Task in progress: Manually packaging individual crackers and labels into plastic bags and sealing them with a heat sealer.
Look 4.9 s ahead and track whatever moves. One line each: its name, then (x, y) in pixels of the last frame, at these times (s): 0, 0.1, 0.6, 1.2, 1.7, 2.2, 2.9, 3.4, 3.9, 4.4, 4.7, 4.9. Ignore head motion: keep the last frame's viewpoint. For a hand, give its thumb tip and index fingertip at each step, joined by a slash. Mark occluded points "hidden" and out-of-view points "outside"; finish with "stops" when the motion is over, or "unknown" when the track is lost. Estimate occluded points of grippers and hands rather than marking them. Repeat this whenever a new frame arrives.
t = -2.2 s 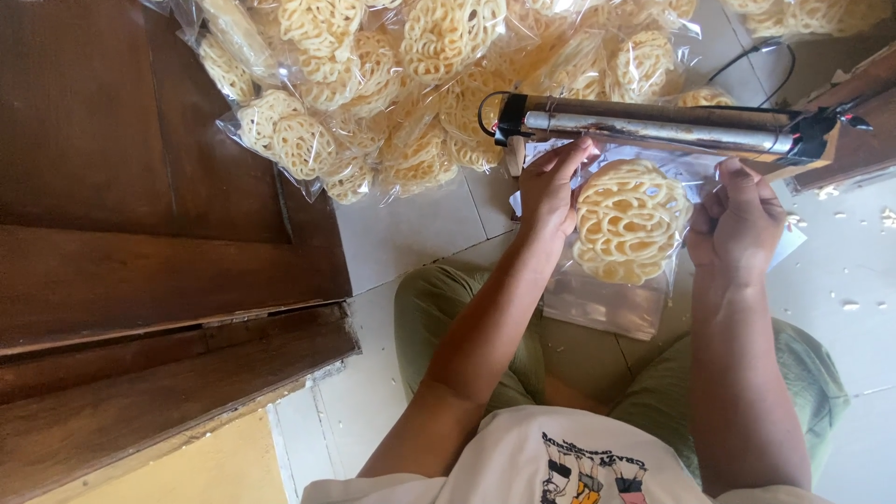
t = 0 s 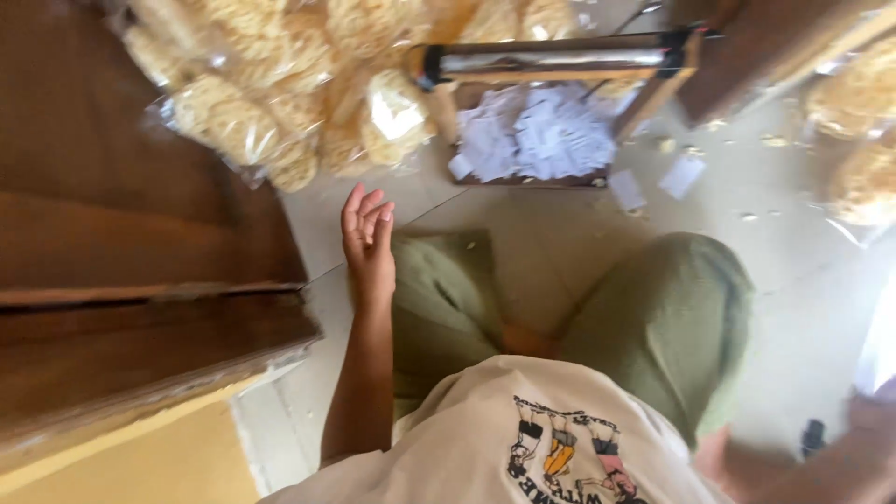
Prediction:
stack of empty plastic bags: (879, 343) outside hidden hidden hidden hidden hidden hidden hidden hidden hidden hidden
white paper label: (682, 175) (682, 175) (682, 175) hidden hidden (626, 160) hidden hidden hidden hidden hidden hidden
clear bag of round crackers: hidden hidden hidden hidden hidden hidden hidden outside (567, 227) (536, 214) (539, 232) (540, 208)
left hand: (387, 217)/(364, 189) (414, 207)/(393, 175) (463, 198)/(439, 167) (413, 210)/(386, 196) (429, 217)/(412, 201) (436, 234)/(423, 213) (428, 235)/(415, 219) (450, 231)/(438, 213) (549, 249)/(517, 170) (481, 198)/(477, 196) (499, 176)/(499, 160) (514, 205)/(516, 162)
right hand: outside/(894, 351) (891, 419)/(861, 386) outside (696, 171)/(704, 169) (654, 116)/(658, 129) (658, 186)/(650, 179) outside outside (651, 199)/(628, 176) (620, 179)/(621, 187) (632, 182)/(608, 179) (611, 178)/(609, 156)

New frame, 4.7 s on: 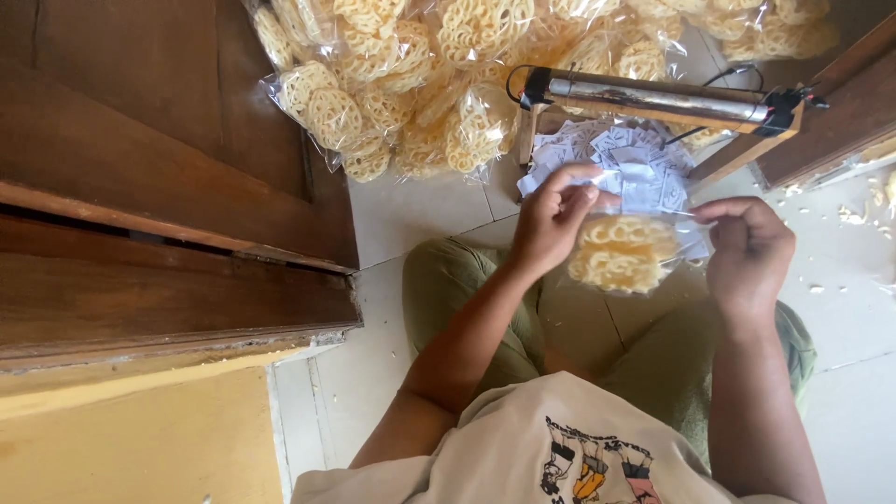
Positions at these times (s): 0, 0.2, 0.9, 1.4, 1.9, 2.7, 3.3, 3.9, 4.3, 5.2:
clear bag of round crackers: (624, 252) (631, 229) (638, 197) (644, 180) (647, 172) hidden hidden hidden hidden hidden
clear bag of round crackers: hidden hidden hidden hidden hidden hidden outside (662, 259) (638, 273) (642, 235)
left hand: (595, 191)/(599, 175) (608, 221)/(616, 180) (599, 127)/(601, 128) (601, 111)/(601, 116) (621, 123)/(620, 122) (457, 199)/(421, 161) (546, 214)/(528, 183) (646, 282)/(630, 204) (598, 234)/(607, 208) (599, 222)/(608, 207)
right hand: (730, 219)/(707, 212) (710, 211)/(713, 190) (727, 146)/(719, 146) (737, 123)/(730, 127) (747, 159)/(774, 149) (870, 190)/(888, 156) outside (725, 319)/(740, 244) (707, 243)/(711, 247) (702, 230)/(704, 223)

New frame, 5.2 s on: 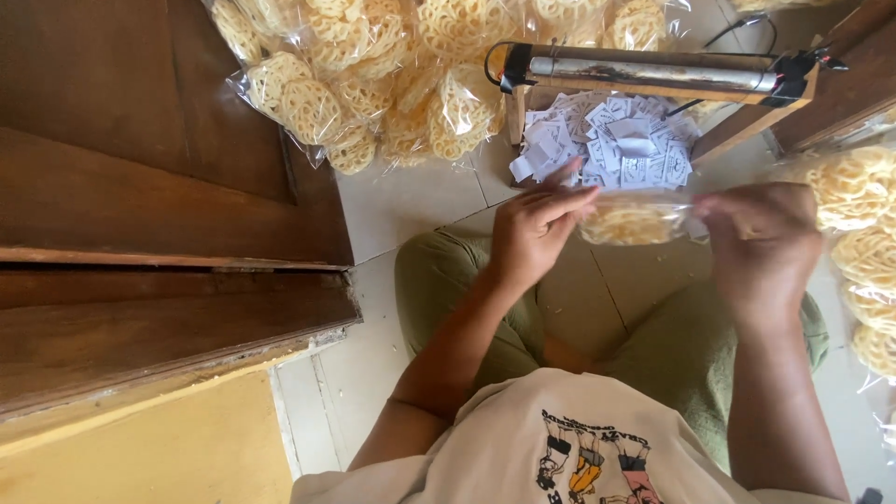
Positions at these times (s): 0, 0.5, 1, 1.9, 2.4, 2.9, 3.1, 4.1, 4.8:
clear bag of round crackers: (634, 220) (634, 183) (638, 161) (624, 285) hidden hidden hidden hidden hidden
clear bag of round crackers: hidden hidden hidden hidden hidden (826, 263) (669, 261) (622, 247) (626, 196)
left hand: (587, 208)/(595, 193) (584, 113)/(584, 111) (583, 92)/(583, 95) (606, 233)/(582, 188) (437, 206)/(404, 169) (641, 266)/(643, 188) (639, 279)/(649, 161) (574, 194)/(589, 175) (584, 134)/(585, 132)
right hand: (701, 209)/(703, 203) (730, 128)/(726, 124) (737, 96)/(730, 99) (651, 260)/(646, 233) unknown

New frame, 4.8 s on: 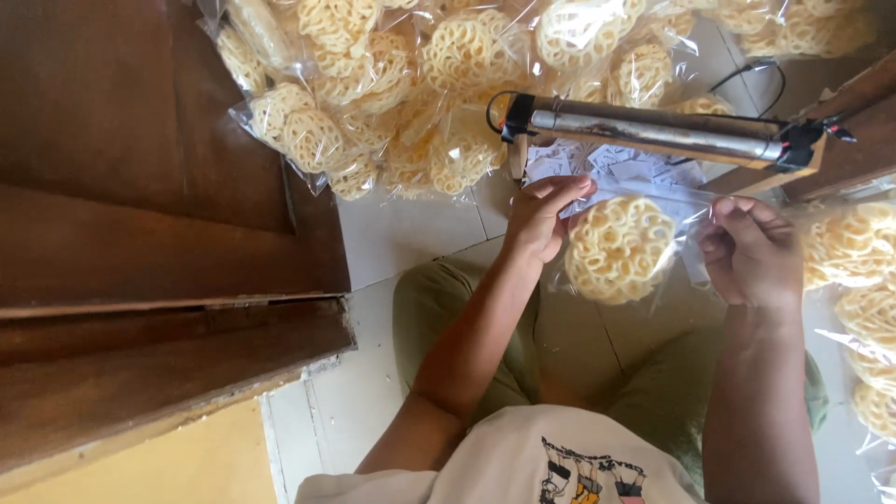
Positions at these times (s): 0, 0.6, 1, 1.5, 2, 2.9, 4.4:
clear bag of round crackers: (620, 248) (631, 220) (626, 215) (637, 244) (591, 341) hidden hidden
clear bag of round crackers: hidden hidden hidden hidden hidden (893, 257) (606, 346)
left hand: (581, 185)/(582, 182) (584, 151)/(583, 151) (581, 146)/(580, 148) (621, 224)/(622, 223) (468, 258)/(466, 225) (499, 261)/(488, 229) (565, 303)/(579, 294)
right hand: (731, 210)/(729, 207) (743, 164)/(732, 170) (736, 160)/(728, 166) (649, 231)/(663, 224) (622, 339)/(638, 338) outside (719, 312)/(693, 305)

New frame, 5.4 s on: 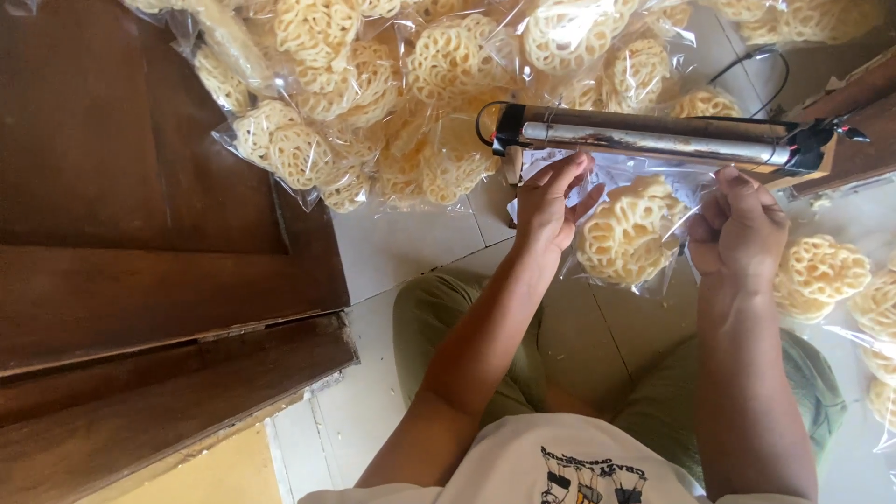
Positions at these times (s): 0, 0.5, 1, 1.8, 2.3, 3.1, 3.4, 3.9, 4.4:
clear bag of round crackers: (630, 231) (631, 227) (645, 248) (633, 365) hidden hidden hidden hidden hidden
clear bag of round crackers: (819, 276) (819, 276) (819, 276) (819, 276) (819, 276) (665, 340) (623, 363) (622, 327) (632, 266)
left hand: (578, 157)/(578, 160) (576, 153)/(575, 156) (613, 239)/(613, 232) (622, 408)/(611, 316) (518, 353)/(510, 290) (639, 365)/(629, 266) (563, 347)/(594, 321) (561, 290)/(553, 271) (570, 266)/(567, 256)
right hand: (737, 173)/(732, 180) (740, 168)/(737, 179) (659, 235)/(677, 226) (692, 366)/(692, 329) (892, 197)/(869, 215) (709, 372)/(723, 296) (686, 340)/(702, 339) (740, 304)/(769, 317) (696, 259)/(703, 263)

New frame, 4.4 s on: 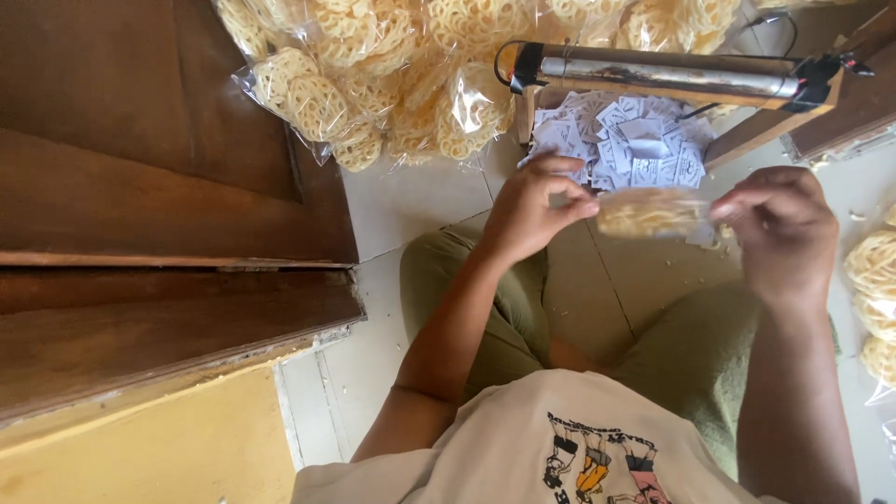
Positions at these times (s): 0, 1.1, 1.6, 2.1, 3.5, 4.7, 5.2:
clear bag of round crackers: (651, 214) (647, 182) (642, 184) (648, 298) hidden hidden hidden
clear bag of round crackers: hidden hidden hidden hidden (884, 257) (610, 365) (659, 247)
left hand: (593, 209)/(590, 200) (595, 104)/(593, 106) (599, 131)/(598, 128) (562, 211)/(564, 176) (569, 240)/(562, 187) (600, 360)/(627, 314) (634, 251)/(634, 181)
right hand: (716, 201)/(725, 202) (755, 114)/(750, 124) (736, 145)/(751, 140) (662, 307)/(640, 250) (875, 279)/outside (685, 340)/(644, 321) (817, 219)/(827, 225)

